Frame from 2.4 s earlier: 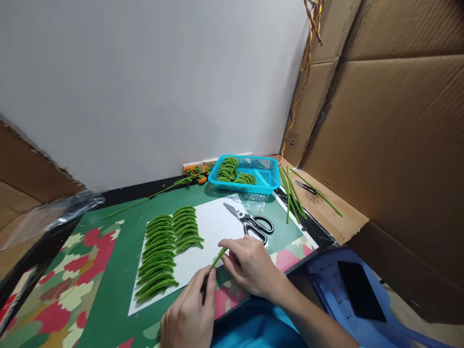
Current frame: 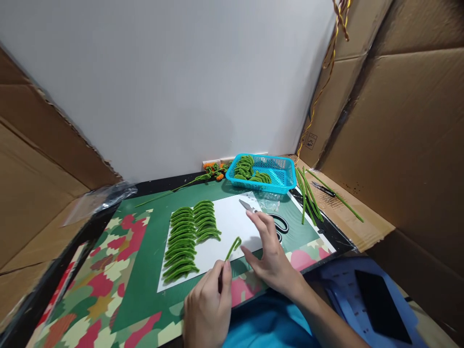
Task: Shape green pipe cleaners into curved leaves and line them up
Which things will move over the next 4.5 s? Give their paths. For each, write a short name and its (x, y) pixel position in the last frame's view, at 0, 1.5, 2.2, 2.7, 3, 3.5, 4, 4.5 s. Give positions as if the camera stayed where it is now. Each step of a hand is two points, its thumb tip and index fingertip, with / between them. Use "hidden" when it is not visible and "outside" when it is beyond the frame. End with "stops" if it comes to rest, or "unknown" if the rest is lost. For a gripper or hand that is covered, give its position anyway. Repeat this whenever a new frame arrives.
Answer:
short folded green pipe cleaner: (232, 249) (233, 250) (231, 253) (237, 259) (240, 257) (239, 255) (239, 266) (244, 269)
left hand: (224, 267)/(228, 279) (225, 268)/(230, 277) (223, 267)/(229, 273) (227, 268)/(231, 276) (230, 268)/(234, 276) stops
right hand: (247, 244)/(247, 212) (246, 252)/(236, 226) (242, 261)/(221, 245) (237, 256)/(232, 257) (243, 251)/(236, 245) (249, 245)/(241, 243) (247, 245)/(241, 248) (303, 202)/(307, 207)

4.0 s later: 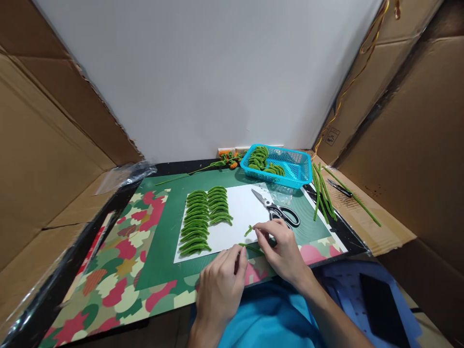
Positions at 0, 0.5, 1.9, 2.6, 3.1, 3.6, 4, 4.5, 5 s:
long green pipe cleaner: hidden (318, 195) (245, 237) (242, 239) (243, 241) (252, 237) (250, 240) (244, 241) (250, 246)
left hand: (241, 250)/(242, 264) (243, 251)/(243, 263) (238, 236)/(248, 235) (236, 216)/(240, 216) (245, 222)/(244, 211) (250, 238)/(253, 226) (247, 242)/(252, 231) (244, 239)/(246, 230) unknown
right hand: (257, 231)/(251, 233) (316, 197)/(318, 203) (281, 277)/(291, 280) (255, 255)/(243, 259) (256, 236)/(255, 242) (261, 227)/(262, 229) (265, 223)/(262, 227) (264, 224)/(259, 224) (262, 224)/(257, 227)

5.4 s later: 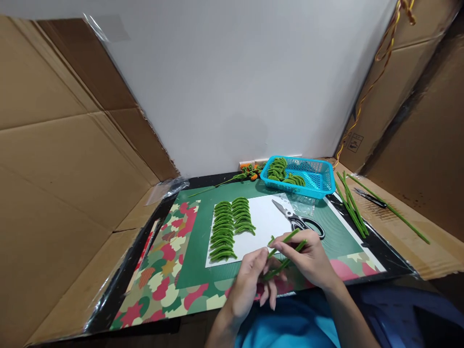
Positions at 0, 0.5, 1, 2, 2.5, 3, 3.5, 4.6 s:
long green pipe cleaner: (275, 261) (269, 255) (273, 246) (272, 256) (277, 250) (280, 242) stops
left hand: (265, 247)/(272, 268) (266, 246)/(278, 267) (267, 247)/(273, 270) (265, 245)/(272, 255) (266, 245)/(270, 269) (264, 244)/(265, 267) (258, 241)/(264, 258) (256, 241)/(258, 259)
right hand: (273, 243)/(271, 254) (276, 236)/(270, 240) (279, 232)/(270, 236) (280, 233)/(272, 239) (286, 228)/(279, 235) (292, 225)/(284, 233) (294, 224)/(285, 231) (297, 223)/(295, 237)

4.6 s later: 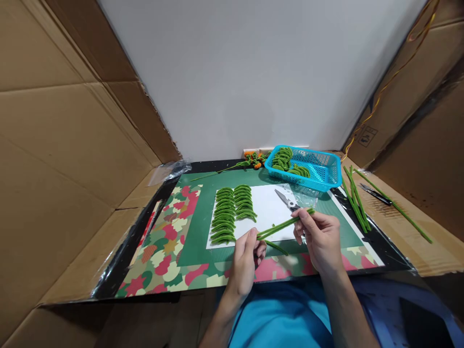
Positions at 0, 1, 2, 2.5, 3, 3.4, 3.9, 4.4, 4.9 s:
long green pipe cleaner: (281, 226) (283, 227) (284, 225) (273, 226) (272, 228) (272, 231) (271, 232) (274, 235) (267, 234)
left hand: (257, 227)/(257, 245) (261, 229)/(261, 248) (261, 227)/(263, 247) (263, 228)/(262, 228) (263, 228)/(267, 229) (271, 231)/(269, 235) (266, 230)/(265, 238) stops
right hand: (300, 213)/(296, 226) (301, 213)/(297, 225) (301, 210)/(296, 222) (283, 219)/(283, 228) (284, 222)/(282, 224) (284, 224)/(283, 228) (283, 229)/(277, 233) (280, 234)/(283, 237) (271, 237)/(269, 244)

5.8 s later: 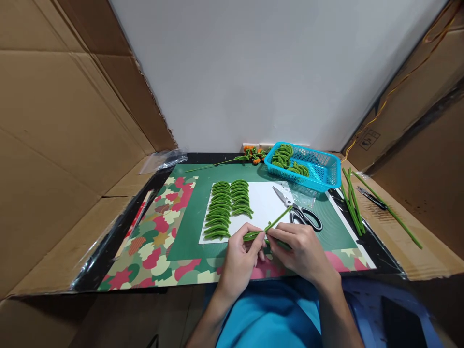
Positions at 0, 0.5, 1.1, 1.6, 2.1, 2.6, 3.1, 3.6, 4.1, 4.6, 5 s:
long green pipe cleaner: (265, 232) (265, 232) (269, 239) (269, 240) (270, 241) (274, 248) (271, 243) (269, 240) (270, 245) (276, 243) (271, 239)
left hand: (267, 231)/(263, 238) (267, 231)/(264, 237) (268, 237)/(265, 245) (269, 237)/(266, 244) (272, 240)/(267, 247) (277, 246)/(271, 254) (272, 239)/(268, 248) (271, 237)/(266, 244) (272, 243)/(266, 248) (266, 252)/(276, 255) (269, 239)/(266, 243)
right hand: (271, 236)/(269, 246) (276, 233)/(270, 236) (283, 241)/(271, 239) (283, 239)/(269, 236) (283, 250)/(276, 244) (278, 249)/(280, 260) (283, 247)/(274, 258) (284, 247)/(271, 243) (282, 256)/(269, 246) (275, 241)/(279, 254) (279, 239)/(277, 245)

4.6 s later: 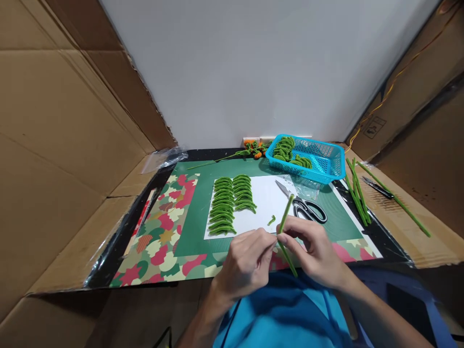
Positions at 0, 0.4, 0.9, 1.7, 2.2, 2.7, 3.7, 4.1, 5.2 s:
long green pipe cleaner: (280, 236) (275, 232) (278, 236) (276, 226) (281, 218) (269, 227) (264, 230) (267, 227) (235, 217)
left hand: (270, 244)/(281, 247) (273, 232)/(270, 236) (278, 235)/(270, 240) (271, 232)/(276, 238) (268, 232)/(262, 218) (251, 223)/(254, 239) (266, 229)/(264, 239) (267, 228)/(268, 244) (238, 215)/(242, 217)
right hand: (280, 234)/(284, 247) (283, 232)/(281, 237) (292, 248)/(278, 238) (278, 227)/(283, 239) (278, 217)/(279, 225) (268, 225)/(269, 232) (264, 225)/(270, 236) (268, 219)/(270, 228) (292, 204)/(288, 206)

